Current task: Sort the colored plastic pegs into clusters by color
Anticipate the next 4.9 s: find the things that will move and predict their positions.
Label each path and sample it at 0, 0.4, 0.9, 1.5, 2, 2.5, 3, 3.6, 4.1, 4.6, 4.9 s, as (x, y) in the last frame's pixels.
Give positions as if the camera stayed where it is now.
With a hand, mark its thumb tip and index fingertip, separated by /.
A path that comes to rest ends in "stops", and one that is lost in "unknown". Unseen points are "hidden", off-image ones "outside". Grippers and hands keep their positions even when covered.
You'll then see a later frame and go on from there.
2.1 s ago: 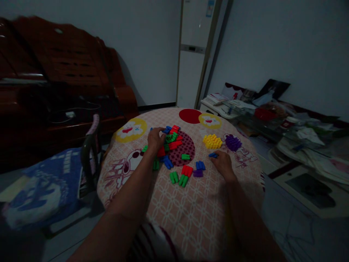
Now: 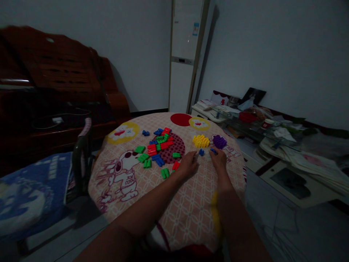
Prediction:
blue plastic peg: (159, 162) (159, 162) (159, 162) (159, 162) (175, 159) (189, 156) (203, 154) (203, 153) (204, 153) hidden hidden
blue plastic peg: (155, 158) (155, 158) (155, 158) (155, 158) (155, 158) (155, 158) (155, 158) (155, 158) (155, 158) (171, 157) (181, 157)
left hand: (196, 164)/(198, 152) (200, 166)/(202, 157) (203, 165)/(205, 158) (204, 165)/(207, 160) (175, 152)/(177, 150) (168, 165)/(167, 161) (201, 160)/(203, 157) (205, 159)/(204, 153) (204, 158)/(204, 152) (174, 156)/(175, 152) (159, 159)/(162, 157)

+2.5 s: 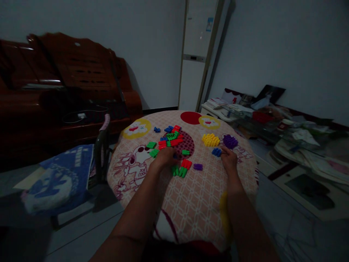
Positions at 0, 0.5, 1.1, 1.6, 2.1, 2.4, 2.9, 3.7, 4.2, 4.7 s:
blue plastic peg: (199, 154) (212, 152) (213, 151) (214, 151) hidden hidden hidden hidden hidden hidden
blue plastic peg: (166, 153) (166, 153) (166, 153) (166, 153) (181, 153) (190, 154) (206, 154) (212, 150) (213, 151) hidden
left hand: (177, 161)/(177, 157) (210, 158)/(213, 156) (214, 158)/(213, 151) (214, 157)/(214, 150) (183, 152)/(184, 149) (169, 155)/(171, 153) (203, 154)/(206, 151) (212, 155)/(211, 149) (214, 154)/(211, 144) (182, 135)/(181, 129)

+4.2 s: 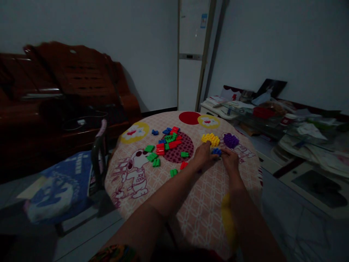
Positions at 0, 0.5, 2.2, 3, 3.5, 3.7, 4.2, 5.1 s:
blue plastic peg: (155, 132) (155, 132) hidden (210, 146) (216, 149) (221, 148) (220, 154) hidden
left hand: (214, 154)/(210, 144) (181, 136)/(179, 130) (165, 131)/(161, 128) (213, 149)/(212, 145) (215, 150)/(213, 148) (212, 149)/(213, 146) (205, 152)/(208, 146) (181, 141)/(184, 137)
right hand: (222, 154)/(218, 149) (222, 154)/(219, 150) (222, 154)/(218, 150) (224, 148)/(222, 149) (219, 152)/(217, 148) (223, 150)/(223, 148) (219, 157)/(223, 155) (224, 157)/(222, 151)

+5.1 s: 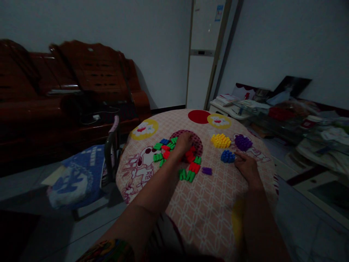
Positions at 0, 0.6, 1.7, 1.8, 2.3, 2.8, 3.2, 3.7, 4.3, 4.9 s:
blue plastic peg: (178, 143) (178, 141) (224, 157) (224, 157) (225, 156) hidden hidden hidden hidden hidden
blue plastic peg: (190, 143) (190, 143) (190, 143) (190, 143) (190, 143) (203, 144) (215, 145) (233, 156) (233, 159) hidden
left hand: (191, 141)/(194, 136) (179, 144)/(178, 144) (220, 164)/(222, 160) (222, 164)/(222, 160) (222, 164)/(224, 158) (193, 144)/(192, 142) (214, 145)/(214, 145) (227, 152)/(227, 151) (215, 155)/(219, 151) (184, 138)/(186, 134)
right hand: (236, 160)/(233, 153) (238, 159)/(235, 153) (237, 159)/(233, 153) (237, 159)/(233, 153) (236, 159)/(233, 153) (237, 159)/(234, 154) (246, 153)/(243, 151) (239, 156)/(239, 155) (235, 159)/(236, 161) (242, 156)/(241, 160)

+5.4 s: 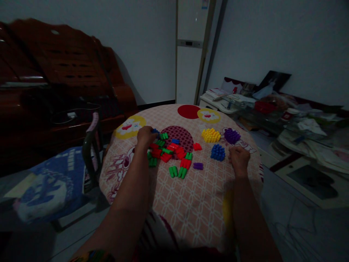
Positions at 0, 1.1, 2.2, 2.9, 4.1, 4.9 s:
purple plastic peg: (198, 166) (198, 166) (198, 166) (198, 166) (205, 162) (211, 144)
blue plastic peg: (155, 132) (211, 149) hidden hidden hidden hidden
blue plastic peg: (176, 141) (176, 141) (195, 133) (232, 151) hidden hidden
left hand: (156, 134)/(154, 132) (208, 156)/(211, 149) (197, 136)/(196, 132) (206, 144)/(210, 138) (206, 169)/(206, 167) (213, 147)/(208, 141)
right hand: (230, 149)/(229, 152) (226, 148)/(224, 153) (232, 144)/(229, 146) (235, 148)/(234, 148) (231, 148)/(227, 152) (212, 146)/(211, 145)

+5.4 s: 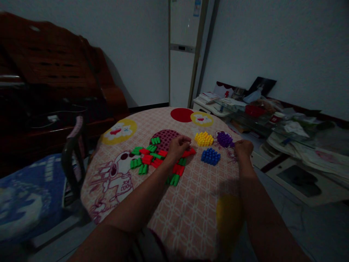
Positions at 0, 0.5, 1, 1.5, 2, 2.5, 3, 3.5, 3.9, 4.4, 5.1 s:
green plastic peg: (156, 140) (156, 140) (156, 140) (156, 141) (185, 138) (216, 148) (229, 153) (228, 151) (228, 152) (228, 152) hidden
green plastic peg: (156, 155) (156, 155) (156, 155) (156, 155) (156, 155) (156, 155) (156, 155) (156, 155) (156, 155) (172, 154) (200, 151)
left hand: (190, 143)/(190, 141) (187, 142)/(187, 141) (139, 131)/(140, 128) (156, 143)/(156, 134) (181, 140)/(182, 135) (202, 151)/(202, 147) (179, 147)/(182, 145) (186, 150)/(187, 148) (186, 152)/(186, 150) (173, 144)/(174, 141) (199, 152)/(199, 150)
right hand: (237, 144)/(234, 143) (234, 141)/(232, 141) (222, 149)/(222, 156) (223, 152)/(222, 158) (228, 149)/(224, 156) (217, 151)/(218, 153) (231, 152)/(231, 153) (227, 152)/(228, 150) (238, 151)/(237, 150) (237, 152)/(236, 150) (218, 151)/(216, 147)

